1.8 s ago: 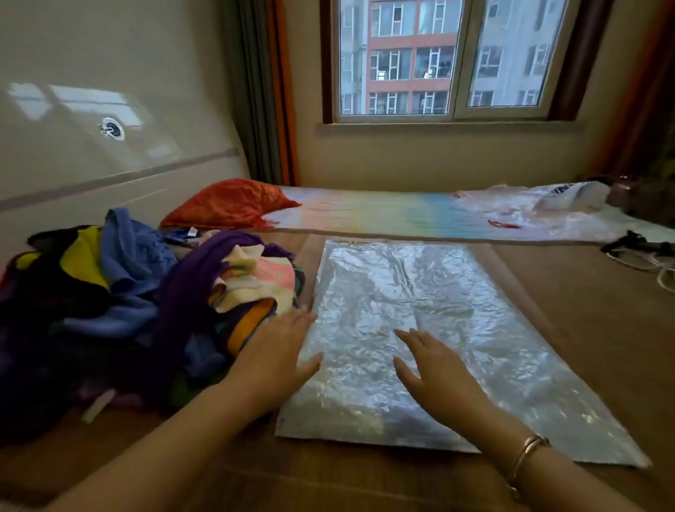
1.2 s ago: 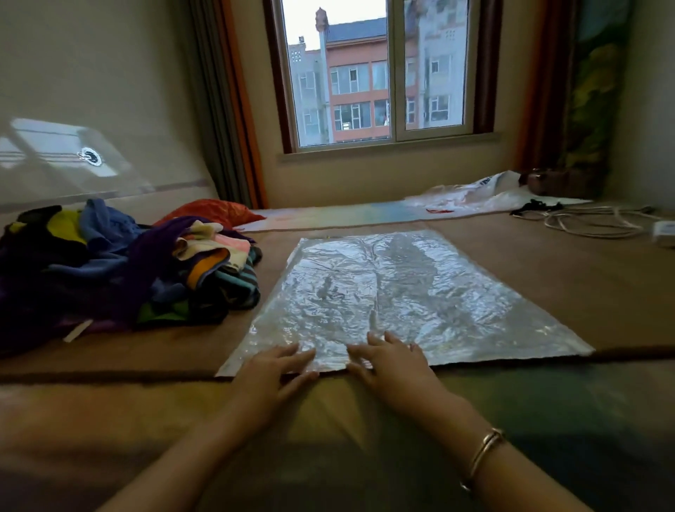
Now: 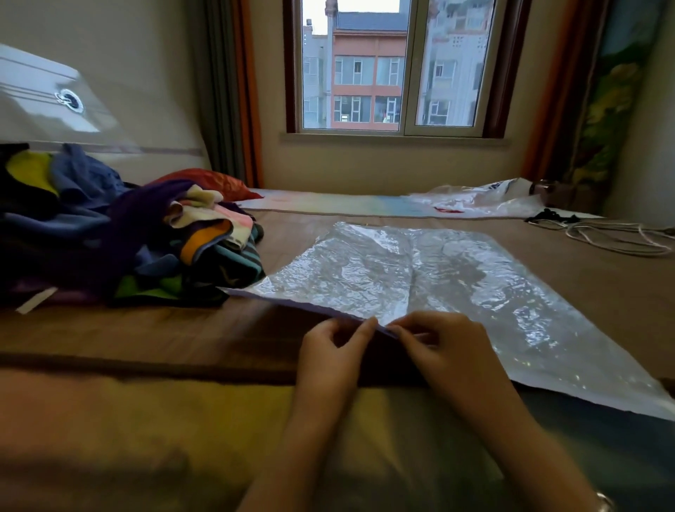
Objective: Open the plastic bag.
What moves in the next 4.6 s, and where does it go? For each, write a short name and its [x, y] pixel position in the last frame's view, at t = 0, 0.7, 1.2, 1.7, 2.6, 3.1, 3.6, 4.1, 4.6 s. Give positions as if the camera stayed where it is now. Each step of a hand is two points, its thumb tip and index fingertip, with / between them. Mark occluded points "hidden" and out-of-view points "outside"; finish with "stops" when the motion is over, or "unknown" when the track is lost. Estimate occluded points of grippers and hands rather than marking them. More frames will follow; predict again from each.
clear plastic bag: [427, 290] [431, 291] [437, 292] [448, 291] [458, 298] [453, 291] [457, 291] [443, 282] [477, 300]
left hand: [375, 320]/[375, 328] [388, 334]/[389, 338] [385, 333]/[388, 337] [399, 320]/[386, 328] [393, 328]/[396, 327] [381, 321]/[380, 339] [385, 330]/[388, 342] [344, 324]/[342, 344] [398, 333]/[386, 291]
right hand: [390, 328]/[383, 331] [390, 340]/[384, 339] [397, 339]/[396, 345] [391, 329]/[393, 328] [395, 329]/[392, 333] [384, 325]/[383, 326] [391, 323]/[397, 328] [460, 284]/[466, 292] [406, 308]/[421, 302]

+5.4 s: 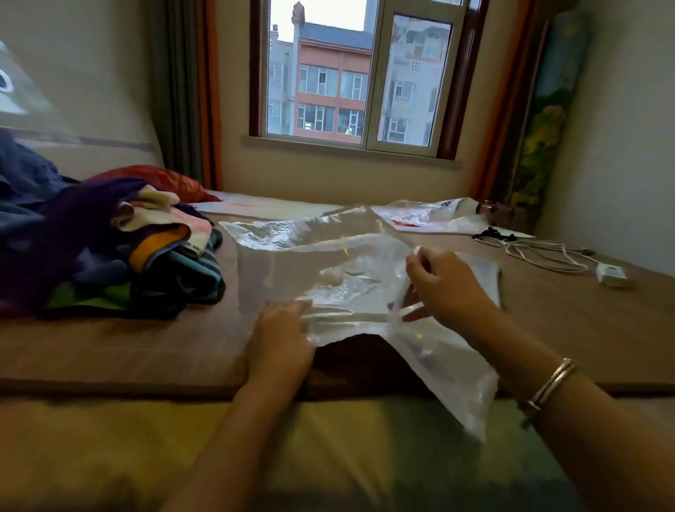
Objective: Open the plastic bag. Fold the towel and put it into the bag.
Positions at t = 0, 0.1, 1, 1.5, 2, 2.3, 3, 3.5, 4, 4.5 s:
clear plastic bag: [374, 290] [372, 292] [332, 271] [315, 298] [300, 291] [331, 288] [407, 274] stops
left hand: [302, 328]/[309, 289] [363, 308]/[364, 284] [344, 348]/[342, 355] [404, 371]/[344, 329] [390, 351]/[349, 324] [423, 316]/[398, 303] [317, 334]/[308, 300] [383, 331]/[367, 306] [160, 309]/[155, 282] [130, 314]/[115, 274]
right hand: [404, 253]/[402, 276] [389, 260]/[391, 282] [421, 123]/[420, 148] [359, 234]/[388, 237] [415, 237]/[425, 262] [451, 241]/[448, 245] [378, 332]/[370, 314] [441, 321]/[439, 306] [239, 281]/[240, 262] [158, 237]/[154, 235]

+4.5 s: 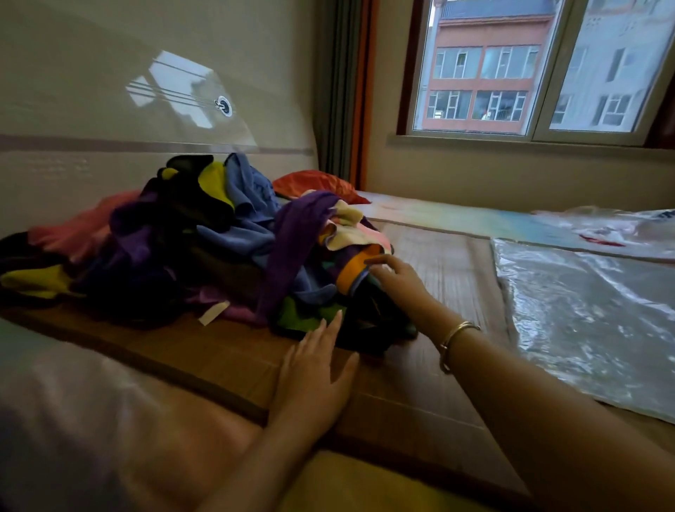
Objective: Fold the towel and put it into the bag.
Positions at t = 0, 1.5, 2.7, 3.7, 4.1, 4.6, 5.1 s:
purple towel: [293, 238] [334, 248] [611, 440] [630, 484] [670, 447] [638, 474] [665, 436]
left hand: [355, 349]/[340, 303] [367, 314]/[373, 312] [636, 469]/[627, 452] outside outside outside/[664, 307] outside
right hand: [370, 265]/[363, 260] [430, 296]/[422, 294] outside outside outside outside outside

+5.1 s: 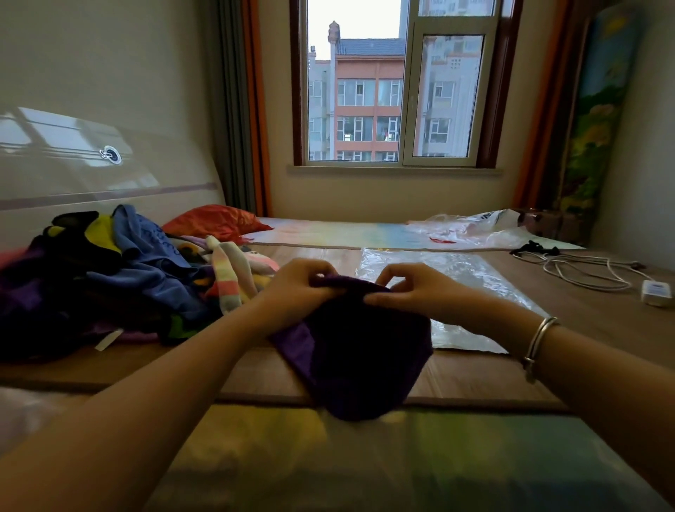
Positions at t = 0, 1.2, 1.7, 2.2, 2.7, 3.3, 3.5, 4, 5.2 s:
purple towel: [359, 343] [328, 281] [327, 234] [352, 359] [343, 359] [342, 360] [340, 356] [351, 325] [376, 316]
left hand: [345, 284]/[346, 283] [299, 204]/[309, 217] [275, 210]/[284, 209] [291, 365]/[293, 372] [282, 295]/[284, 301] [293, 304]/[290, 306] [298, 309]/[295, 305] [336, 287]/[328, 256] [321, 303]/[322, 295]
right hand: [366, 299]/[370, 294] [387, 205]/[376, 208] [419, 190]/[403, 197] [422, 329]/[428, 353] [394, 286]/[394, 298] [360, 297]/[368, 300] [356, 304]/[363, 300] [358, 259]/[360, 255] [385, 176]/[391, 167]

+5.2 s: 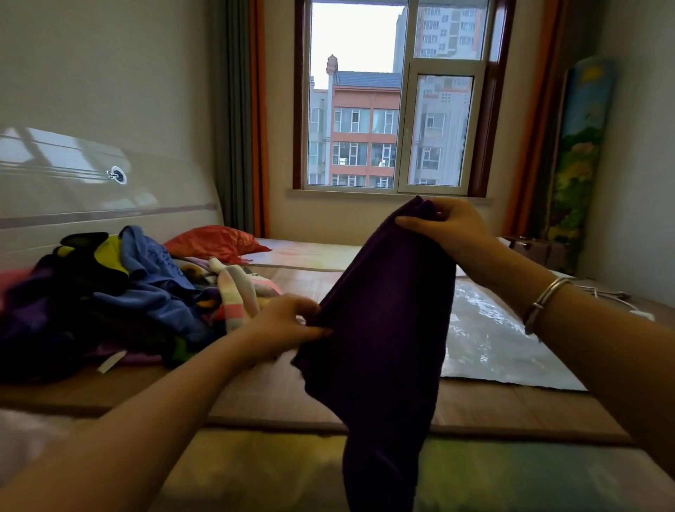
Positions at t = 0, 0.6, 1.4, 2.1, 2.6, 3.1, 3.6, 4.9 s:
purple towel: [385, 343] [365, 416] [355, 381] [348, 382] [347, 403] [342, 400] [351, 394] [357, 393]
left hand: [332, 330]/[332, 321] [277, 332]/[272, 327] [299, 390]/[273, 388] [250, 370]/[254, 362] [250, 453]/[272, 425] [250, 437]/[263, 415] [255, 385]/[259, 382] [316, 362]/[286, 360]
right hand: [397, 215]/[402, 206] [415, 304]/[421, 309] [409, 376]/[425, 370] [439, 379]/[434, 381] [450, 448]/[429, 432] [442, 412]/[439, 408] [439, 364]/[434, 366] [402, 352]/[407, 356]

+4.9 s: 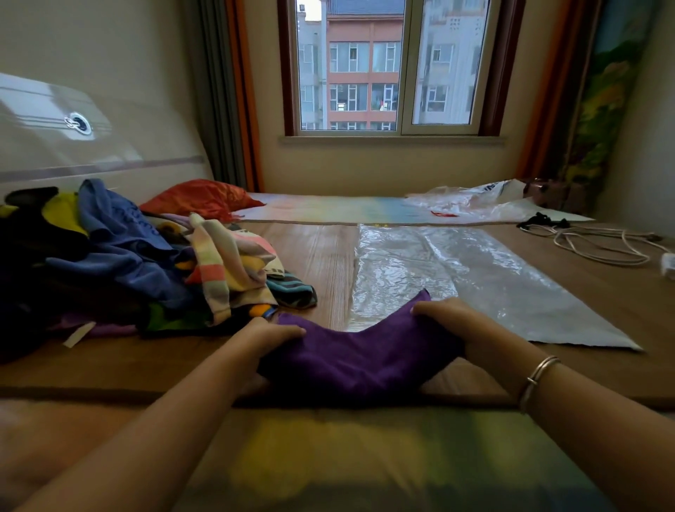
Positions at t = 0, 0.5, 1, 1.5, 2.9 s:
clear plastic bag: [456, 277] [456, 277] [456, 277] [456, 277] [534, 299]
purple towel: [359, 359] [387, 349] [452, 399] [443, 373] [463, 313]
left hand: [309, 328]/[276, 326] [373, 282]/[377, 290] [455, 329]/[456, 336] [408, 329]/[402, 314] [401, 297]/[409, 298]
right hand: [410, 313]/[416, 317] [375, 304]/[361, 294] [459, 341]/[450, 322] [455, 340]/[452, 318] [487, 298]/[488, 305]

